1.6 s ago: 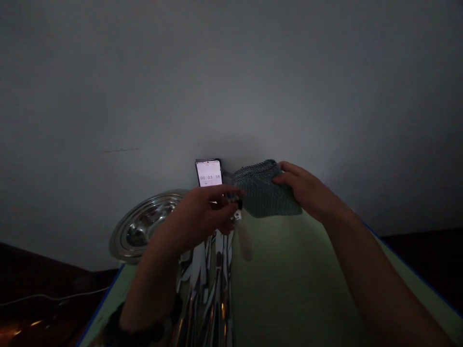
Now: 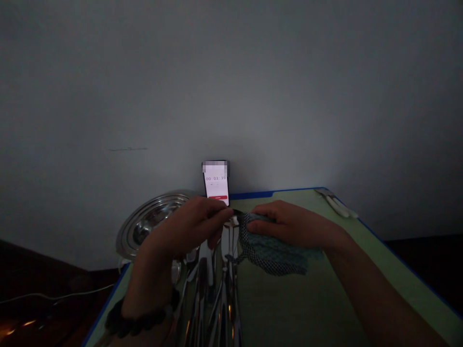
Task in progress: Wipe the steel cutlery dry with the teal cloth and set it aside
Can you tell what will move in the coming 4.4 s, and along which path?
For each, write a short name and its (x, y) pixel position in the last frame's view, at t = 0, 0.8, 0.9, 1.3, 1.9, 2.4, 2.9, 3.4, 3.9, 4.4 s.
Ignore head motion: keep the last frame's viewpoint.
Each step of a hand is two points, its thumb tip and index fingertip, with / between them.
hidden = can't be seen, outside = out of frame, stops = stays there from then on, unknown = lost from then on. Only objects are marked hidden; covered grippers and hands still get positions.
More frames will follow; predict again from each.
teal cloth: (272, 247) (288, 255) (291, 257) (282, 253) (286, 240) (283, 243) (287, 237) (294, 237) (288, 243) (291, 241)
white-handled fork: (240, 213) (252, 227) (253, 231) (250, 231) (254, 225) (252, 225) (256, 223) (259, 220) (259, 224) (260, 224)
left hand: (235, 213)/(224, 238) (253, 224)/(239, 241) (254, 227)/(241, 243) (249, 238)/(244, 248) (247, 226)/(243, 238) (245, 226)/(238, 237) (247, 226)/(241, 236) (240, 218)/(231, 238) (261, 222)/(251, 239) (259, 220)/(248, 243)
right hand: (247, 228)/(253, 237) (261, 242)/(260, 240) (262, 243)/(264, 242) (255, 244)/(259, 240) (277, 239)/(266, 229) (273, 242)/(265, 235) (278, 237)/(272, 234) (282, 233)/(276, 231) (269, 226)/(278, 236) (265, 224)/(274, 231)

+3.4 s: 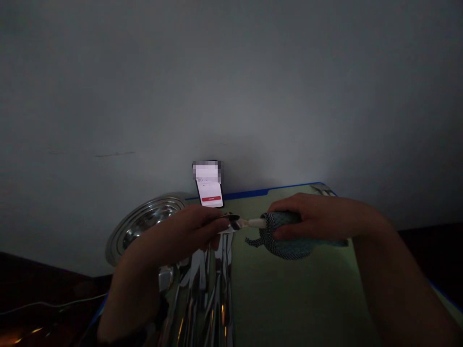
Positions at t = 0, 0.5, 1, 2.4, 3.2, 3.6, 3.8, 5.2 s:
teal cloth: (288, 240) (281, 248) (284, 246) (292, 243) (283, 248) (287, 254) (285, 262) (252, 244)
white-handled fork: (250, 223) (251, 227) (251, 228) (252, 222) (249, 233) (250, 236) (246, 242) (240, 200)
left hand: (230, 222)/(221, 244) (252, 226)/(243, 245) (249, 224)/(239, 249) (229, 219)/(217, 242) (250, 248)/(246, 251) (250, 243)/(239, 259) (247, 245)/(244, 268) (218, 209)/(219, 228)
right hand: (274, 237)/(270, 233) (260, 230)/(271, 240) (257, 228)/(267, 234) (270, 234)/(273, 236) (256, 241)/(265, 243) (259, 244)/(268, 251) (258, 250)/(266, 256) unknown

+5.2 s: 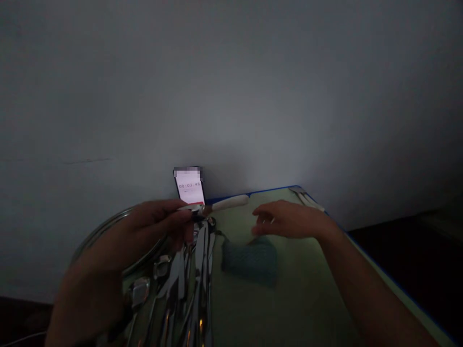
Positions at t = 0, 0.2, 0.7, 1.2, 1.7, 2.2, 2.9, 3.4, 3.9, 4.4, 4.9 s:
white-handled fork: (214, 207) (256, 217) (306, 198) (297, 189) (295, 193) (291, 192) (292, 191) (300, 193) stops
left hand: (192, 216)/(194, 235) (240, 217)/(243, 234) (287, 247)/(288, 230) (288, 267)/(291, 246) (291, 267)/(291, 245) (309, 205)/(302, 192) (304, 199)/(298, 190) (311, 201)/(298, 189) stops

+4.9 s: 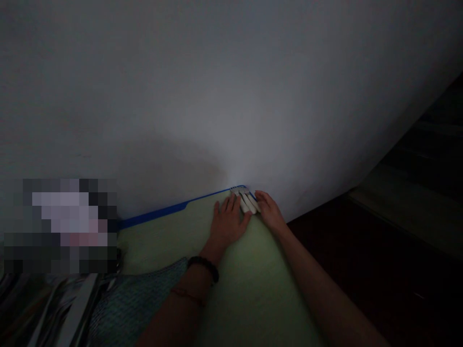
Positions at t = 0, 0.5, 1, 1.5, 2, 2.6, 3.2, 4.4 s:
teal cloth: (135, 302) (135, 302) (135, 302) (135, 302) (135, 302) (135, 302) (147, 300) (147, 299)
white-handled fork: (242, 202) (242, 201) (242, 213) stops
left hand: (250, 213)/(240, 197) (249, 212)/(239, 198) (137, 277)/(145, 268) outside outside outside outside/(71, 336) outside
right hand: (254, 198)/(252, 191) (257, 198)/(252, 192) (186, 259)/(178, 248) (121, 329)/(130, 289) (116, 329)/(125, 294) (124, 319)/(129, 292) (151, 293)/(151, 278) (148, 295)/(148, 285)

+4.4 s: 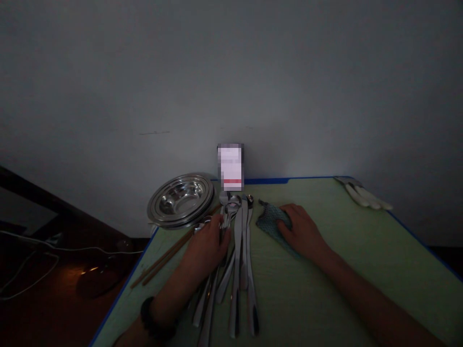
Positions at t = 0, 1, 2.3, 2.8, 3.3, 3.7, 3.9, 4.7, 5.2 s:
teal cloth: (275, 223) (274, 221) (274, 222) (274, 223) (273, 223) (273, 221) (273, 222) (268, 220) (300, 168)
long steel spoon: hidden hidden hidden hidden (216, 266) (218, 263) (220, 260) (232, 210) (249, 184)
left hand: (227, 231)/(225, 225) (219, 233)/(216, 242) (221, 231)/(213, 240) (225, 233)/(219, 239) (225, 221)/(223, 214) (230, 227)/(222, 229) (230, 226)/(227, 224) (236, 199)/(236, 214) (247, 183)/(249, 199)
right hand: (280, 220)/(277, 215) (280, 221)/(276, 215) (279, 221)/(277, 215) (279, 221)/(277, 215) (279, 220)/(276, 215) (279, 221)/(276, 215) (279, 220)/(276, 214) (268, 236)/(270, 221) (307, 152)/(305, 157)

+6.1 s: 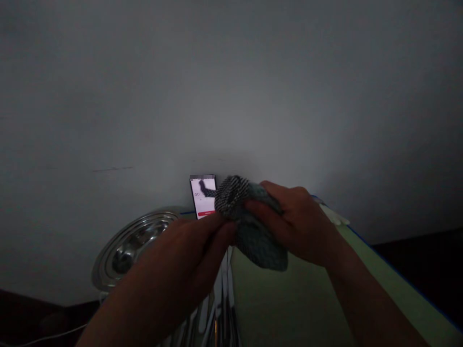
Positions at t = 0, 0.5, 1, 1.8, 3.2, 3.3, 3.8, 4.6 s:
teal cloth: (252, 220) (257, 195) (275, 234) (292, 273) (299, 233) (301, 235) (294, 252) (299, 251)
long steel spoon: (226, 218) (236, 217) (235, 234) (249, 254) (255, 250) stops
left hand: (228, 234)/(224, 252) (234, 226)/(238, 240) (223, 241)/(211, 267) (242, 254)/(226, 277) (205, 281)/(219, 287) (211, 300)/(220, 310) (219, 262)/(227, 275) (229, 263)/(218, 278)
right hand: (250, 202)/(263, 215) (262, 181)/(257, 184) (269, 222)/(260, 219) (281, 262)/(282, 270) (291, 224)/(276, 216) (289, 228)/(274, 219) (285, 254)/(280, 251) (293, 249)/(284, 246)

